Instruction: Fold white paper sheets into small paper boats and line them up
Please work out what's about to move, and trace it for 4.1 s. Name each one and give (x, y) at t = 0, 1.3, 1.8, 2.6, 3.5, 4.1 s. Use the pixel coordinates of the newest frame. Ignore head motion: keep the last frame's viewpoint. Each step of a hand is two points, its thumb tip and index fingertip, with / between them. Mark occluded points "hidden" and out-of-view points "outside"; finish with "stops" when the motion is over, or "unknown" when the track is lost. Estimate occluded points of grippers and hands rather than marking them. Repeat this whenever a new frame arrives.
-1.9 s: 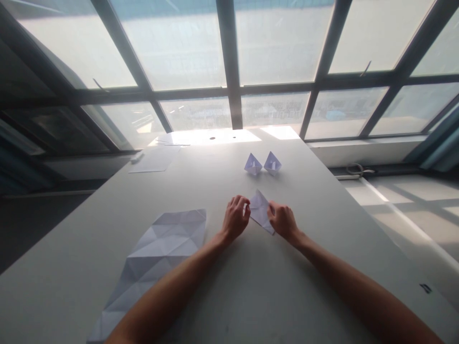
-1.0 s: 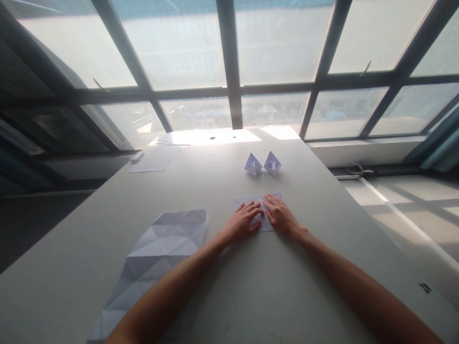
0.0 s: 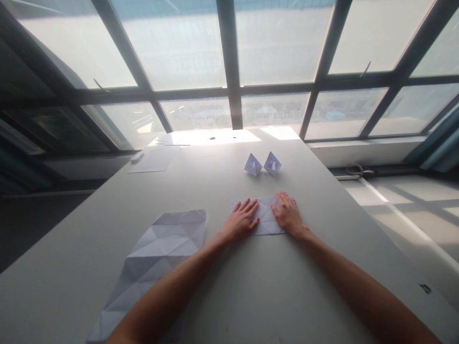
right hand: (274, 205)/(277, 194) (279, 197)/(272, 191) (268, 204)/(265, 214) (278, 211)/(269, 196) (267, 211)/(263, 199) (275, 202)/(272, 193)

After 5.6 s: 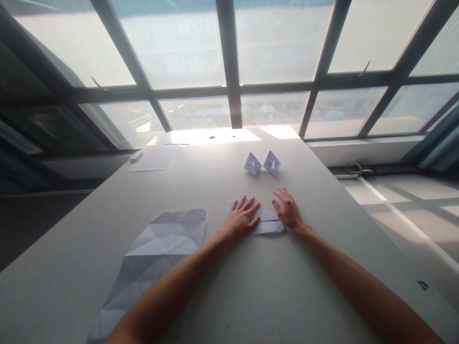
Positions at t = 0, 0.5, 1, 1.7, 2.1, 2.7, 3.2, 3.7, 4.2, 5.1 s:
right hand: (274, 200)/(273, 192) (270, 208)/(265, 199) (274, 202)/(265, 196) (260, 216)/(252, 210) (261, 215)/(254, 216) (262, 215)/(255, 204) (276, 205)/(269, 197) (266, 210)/(263, 202) (266, 209)/(259, 203) (271, 211)/(261, 205)

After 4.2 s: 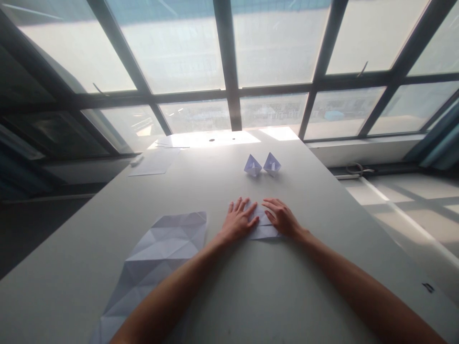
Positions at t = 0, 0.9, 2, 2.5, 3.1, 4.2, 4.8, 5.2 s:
right hand: (267, 211)/(260, 205) (272, 213)/(262, 207) (271, 212)/(261, 206) (265, 215)/(263, 215) (266, 212)/(267, 201) (264, 215)/(261, 203) (267, 212)/(262, 203) (269, 210)/(265, 213)

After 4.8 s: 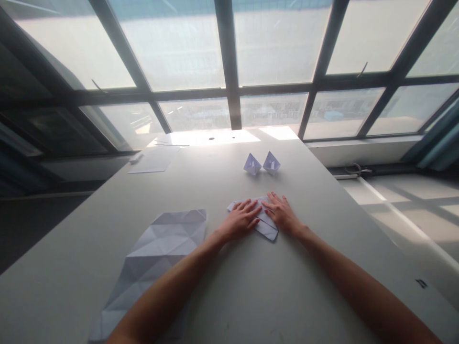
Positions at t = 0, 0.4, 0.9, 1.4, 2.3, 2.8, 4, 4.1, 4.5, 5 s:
white paper sheet with triangular folds: (261, 217) (262, 216) (264, 215) (264, 215) (262, 213) (261, 213) (259, 212) (260, 212) (258, 207) (258, 208)
left hand: (259, 220)/(263, 208) (260, 225)/(266, 210) (265, 228)/(269, 211) (263, 229)/(269, 210) (263, 231)/(268, 210) (262, 229)/(268, 210) (247, 208)/(254, 203) (253, 214)/(260, 208) (261, 220)/(263, 203) (257, 216)/(248, 199)
right hand: (266, 210)/(261, 202) (267, 209)/(264, 211) (267, 208)/(263, 207) (266, 205)/(264, 201) (266, 209)/(260, 206) (269, 214)/(262, 212) (272, 208)/(270, 206) (272, 209)/(269, 208) (259, 217)/(256, 203) (267, 211)/(270, 198)

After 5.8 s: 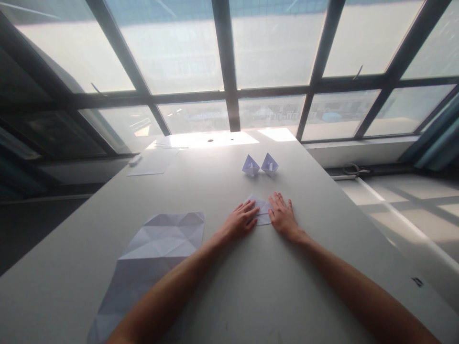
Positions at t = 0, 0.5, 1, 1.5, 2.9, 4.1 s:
left hand: (256, 220)/(261, 210) (259, 226)/(262, 207) (259, 224)/(261, 204) (259, 224)/(260, 204) (258, 221)/(259, 204) (247, 211)/(244, 202)
right hand: (271, 209)/(269, 197) (263, 217)/(252, 205) (259, 221)/(255, 203) (259, 222)/(255, 205) (255, 219)/(253, 205) (265, 211)/(267, 206)

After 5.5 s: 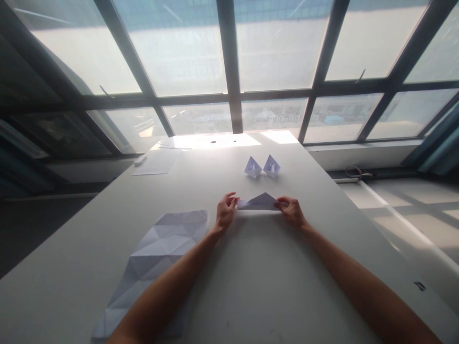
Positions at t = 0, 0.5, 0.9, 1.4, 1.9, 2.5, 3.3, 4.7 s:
white paper sheet with triangular folds: (261, 203) (262, 202) (263, 201) (263, 200) (261, 201) (261, 200) (262, 201) (258, 194)
left hand: (238, 197)/(237, 193) (244, 206)/(243, 207) (248, 204)/(247, 207) (250, 208)/(249, 209) (243, 205)/(243, 201) (242, 202)/(243, 200) (247, 204)/(249, 206) (244, 201)/(245, 203)
right hand: (274, 203)/(274, 202) (273, 203)/(274, 204) (275, 203)/(275, 203) (274, 203)/(275, 203) (274, 203)/(274, 203) (274, 203)/(274, 203) (274, 203)/(275, 204) (283, 198)/(279, 197)

